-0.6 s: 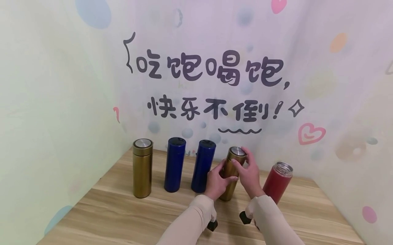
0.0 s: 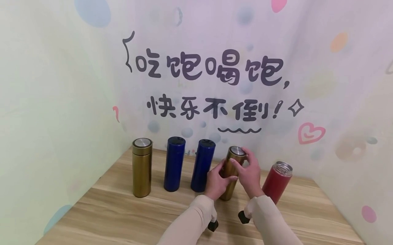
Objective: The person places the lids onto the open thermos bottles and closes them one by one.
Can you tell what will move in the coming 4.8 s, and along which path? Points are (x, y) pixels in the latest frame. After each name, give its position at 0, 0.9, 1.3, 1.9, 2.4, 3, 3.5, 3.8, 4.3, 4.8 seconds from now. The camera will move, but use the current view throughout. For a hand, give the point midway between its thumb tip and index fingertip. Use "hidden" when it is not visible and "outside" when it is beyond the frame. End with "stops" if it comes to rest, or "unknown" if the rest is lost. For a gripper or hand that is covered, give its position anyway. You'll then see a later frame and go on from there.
red thermos lid with steel top: hidden hidden hidden (260, 224) (260, 224) (262, 220) (262, 219) (265, 220) (277, 221) (284, 219)
left hand: (231, 166) (231, 167) (231, 166) (229, 168) (233, 173) (247, 184) (246, 186) (246, 186) (261, 183) (270, 182)
right hand: (235, 153) (236, 153) (239, 154) (248, 178) (254, 194) (257, 207) (258, 216) (261, 218) (273, 220) (283, 219)

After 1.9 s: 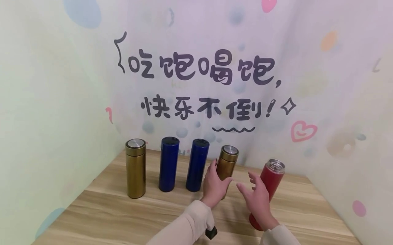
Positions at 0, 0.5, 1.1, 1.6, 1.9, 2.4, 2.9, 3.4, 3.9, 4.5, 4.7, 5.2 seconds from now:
red thermos lid with steel top: (255, 221) (255, 221) (256, 218) (256, 217) (259, 217) (271, 218) (278, 216) (279, 218) (279, 217) (272, 208) (271, 200) (269, 177)
red thermos bottle: (269, 183) (269, 183) (269, 183) (269, 183) (269, 183) (269, 183) (267, 186) (268, 186) (265, 189) (254, 190) (251, 188) (247, 185)
left hand: (224, 167) (226, 172) (240, 182) (240, 184) (240, 184) (254, 181) (264, 180) (267, 180) (266, 186) (255, 185) (250, 183) (245, 181)
right hand: (242, 176) (248, 192) (251, 205) (253, 214) (255, 215) (267, 218) (276, 216) (277, 218) (276, 217) (269, 206) (267, 197) (268, 174)

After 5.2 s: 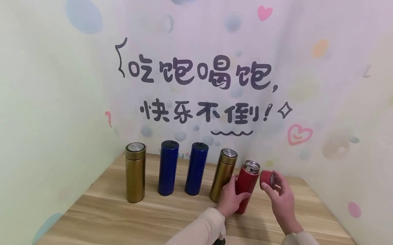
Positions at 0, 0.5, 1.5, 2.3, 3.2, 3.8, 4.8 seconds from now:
red thermos lid with steel top: (268, 180) (261, 164) (254, 162) stops
right hand: (266, 176) (261, 161) (249, 157) (250, 160) stops

